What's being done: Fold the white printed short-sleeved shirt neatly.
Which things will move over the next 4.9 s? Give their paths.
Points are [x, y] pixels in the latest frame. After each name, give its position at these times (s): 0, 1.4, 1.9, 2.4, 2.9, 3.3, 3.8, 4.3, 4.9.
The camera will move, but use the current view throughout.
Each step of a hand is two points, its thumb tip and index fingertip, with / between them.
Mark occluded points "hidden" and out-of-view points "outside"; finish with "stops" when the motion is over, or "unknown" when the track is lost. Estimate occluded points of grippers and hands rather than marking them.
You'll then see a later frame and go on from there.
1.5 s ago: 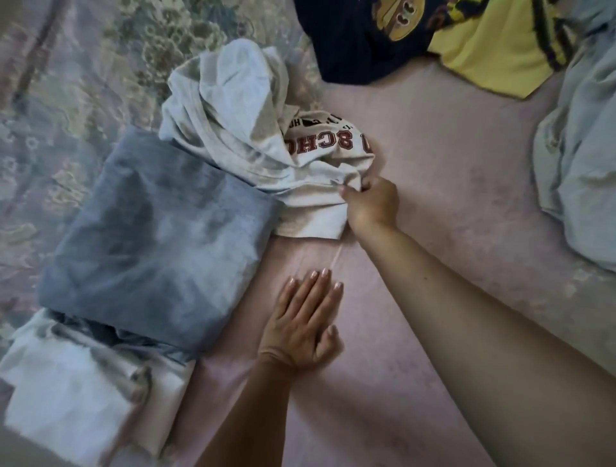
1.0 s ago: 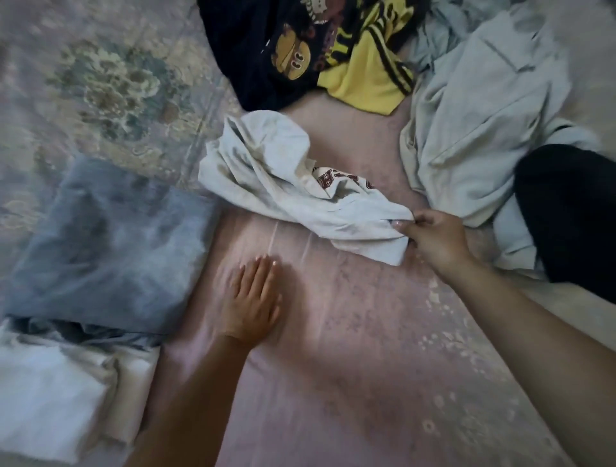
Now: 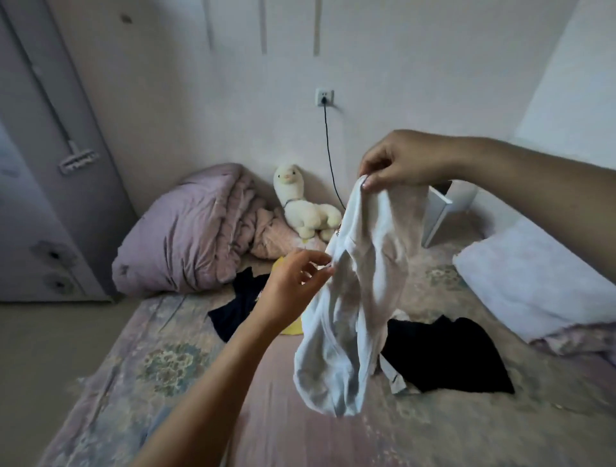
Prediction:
white printed short-sleeved shirt: [354, 294] [351, 275] [390, 270] [386, 252] [380, 243] [369, 228] [350, 236] [334, 273] [379, 299]
left hand: [330, 269]/[332, 261] [320, 95]/[304, 122] [388, 116]/[383, 110] [424, 70]/[405, 92] [420, 25]/[411, 32] outside outside/[357, 6] [248, 109]/[242, 123] [399, 192]/[383, 197]
right hand: [361, 190]/[359, 189] [374, 120]/[381, 133] [401, 95]/[401, 100] [432, 73]/[432, 75] [418, 224]/[403, 201] [395, 251]/[387, 235] [377, 220]/[398, 233] [422, 192]/[417, 199] [382, 155]/[388, 167]

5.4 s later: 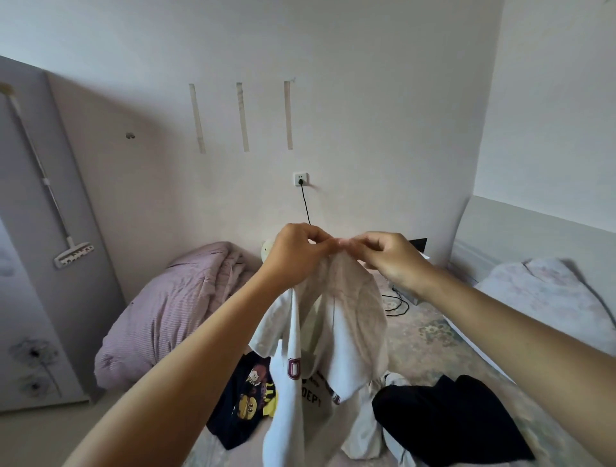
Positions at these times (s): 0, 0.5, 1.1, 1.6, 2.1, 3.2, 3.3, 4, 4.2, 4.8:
white printed short-sleeved shirt: [322, 347] [327, 347] [326, 309] [304, 319] [311, 300] [314, 294] [312, 293] [312, 313] [326, 320] [322, 307]
left hand: [346, 239]/[335, 249] [265, 246]/[260, 233] [223, 205]/[230, 214] [203, 182]/[208, 190] [194, 177]/[200, 186] [205, 161]/[194, 172] [213, 158]/[197, 172] [292, 205]/[286, 222] [313, 213]/[308, 230] [297, 218]/[297, 215]
right hand: [342, 242]/[341, 249] [403, 222]/[402, 229] [426, 202]/[424, 210] [400, 239]/[403, 225] [417, 192]/[411, 178] [429, 174]/[424, 176] [416, 178]/[411, 168] [321, 213]/[325, 207] [303, 216]/[311, 216] [322, 228]/[318, 212]

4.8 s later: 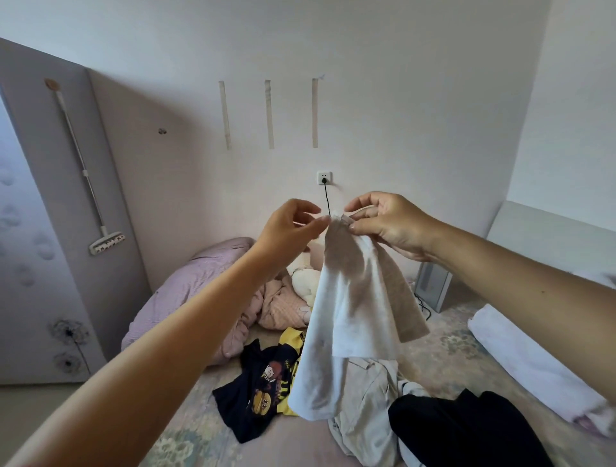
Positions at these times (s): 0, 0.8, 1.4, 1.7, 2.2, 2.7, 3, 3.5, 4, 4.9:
white printed short-sleeved shirt: [346, 313] [352, 323] [333, 323] [335, 336] [331, 360] [319, 423] outside outside outside outside
left hand: [325, 219]/[325, 215] [335, 280]/[324, 278] [328, 279]/[313, 276] [325, 290]/[304, 285] [303, 332]/[298, 330] [290, 437]/[292, 440] outside outside outside outside
right hand: [350, 230]/[347, 213] [370, 220]/[358, 207] [381, 237]/[376, 245] [382, 229]/[373, 231] [337, 286]/[348, 284] [323, 437]/[327, 432] outside outside outside outside

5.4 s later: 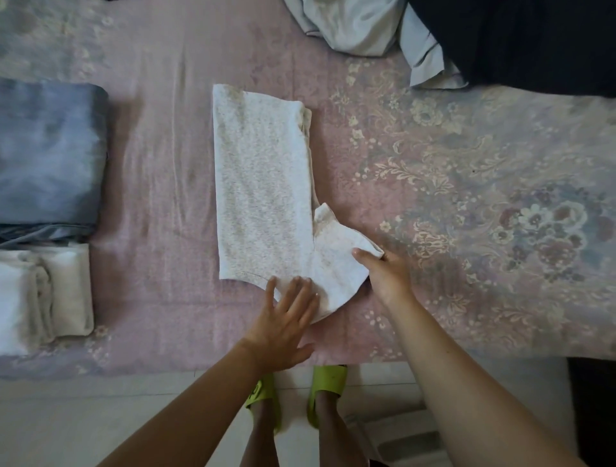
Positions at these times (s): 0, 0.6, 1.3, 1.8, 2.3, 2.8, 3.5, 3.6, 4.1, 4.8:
white printed short-sleeved shirt: [271, 207] [279, 218] [274, 213] [265, 209] [256, 183] [266, 179] [266, 179] [267, 210] [271, 220] [270, 224]
left hand: [310, 339]/[308, 291] [307, 326]/[323, 302] [302, 322]/[302, 316] [301, 318]/[285, 310] [230, 251]/[216, 235] [249, 232]/[240, 229] [251, 256]/[267, 245] [256, 285]/[275, 271] [238, 207]/[244, 211] [236, 239]/[230, 239]
right hand: [352, 252]/[353, 249] [370, 268]/[376, 270] [325, 244]/[331, 238] [300, 270]/[278, 253] [286, 240]/[287, 241] [307, 212]/[314, 235] [311, 252]/[291, 226] [314, 274]/[293, 251] [306, 224]/[311, 230] [300, 200]/[312, 192]

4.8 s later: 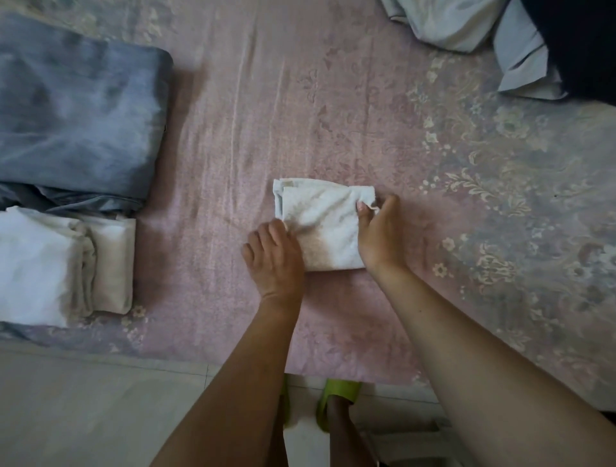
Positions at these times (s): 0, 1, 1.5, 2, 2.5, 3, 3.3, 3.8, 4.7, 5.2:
white printed short-sleeved shirt: [325, 225] [331, 217] [191, 248] [26, 263] [11, 254] [11, 267] [40, 263] [30, 270] [181, 277] [185, 259]
folded plain white garment: [43, 267] [43, 267] [43, 267] hidden hidden hidden hidden hidden [158, 265] [172, 212]
left hand: [288, 236]/[281, 236] [313, 245]/[324, 209] [147, 281]/[180, 265] outside/[2, 272] [8, 290]/[8, 245] outside [2, 260]/outside outside [178, 301]/[184, 301] [183, 318]/[156, 235]
right hand: [363, 203]/[375, 197] [356, 258]/[340, 200] [208, 272]/[208, 240] [48, 315]/[28, 271] [29, 300]/[25, 237] [12, 286]/[46, 218] [29, 282]/[88, 264] [24, 292]/[72, 276] [174, 267]/[190, 239] [191, 334]/[213, 246]

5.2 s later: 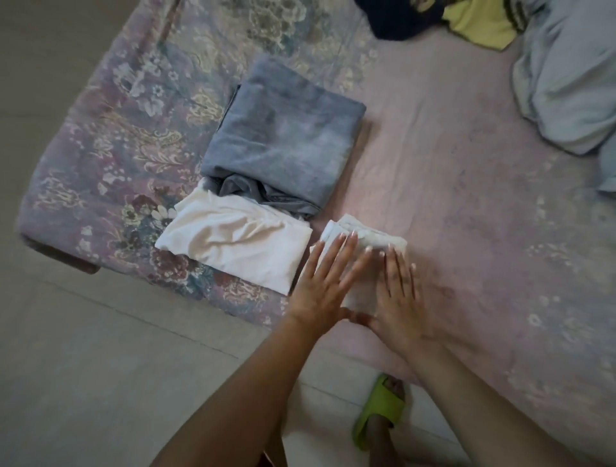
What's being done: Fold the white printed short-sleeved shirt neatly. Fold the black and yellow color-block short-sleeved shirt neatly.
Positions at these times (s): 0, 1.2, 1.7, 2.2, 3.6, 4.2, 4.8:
white printed short-sleeved shirt: [364, 265] [414, 250] stops
black and yellow short-sleeved shirt: [433, 17] [433, 17] [433, 17] [433, 17] [483, 183] [464, 193] [573, 176]
left hand: [355, 309]/[362, 243] [530, 178]/[499, 172] [447, 124]/[436, 96] [430, 132]/[425, 106] [497, 291]/[512, 272] [473, 229]/[473, 199] [538, 168]/[531, 136]
right hand: [350, 323]/[382, 260] [615, 212]/[594, 206] [536, 152]/[524, 149] [463, 32]/outside outside [530, 205]/[538, 191] outside

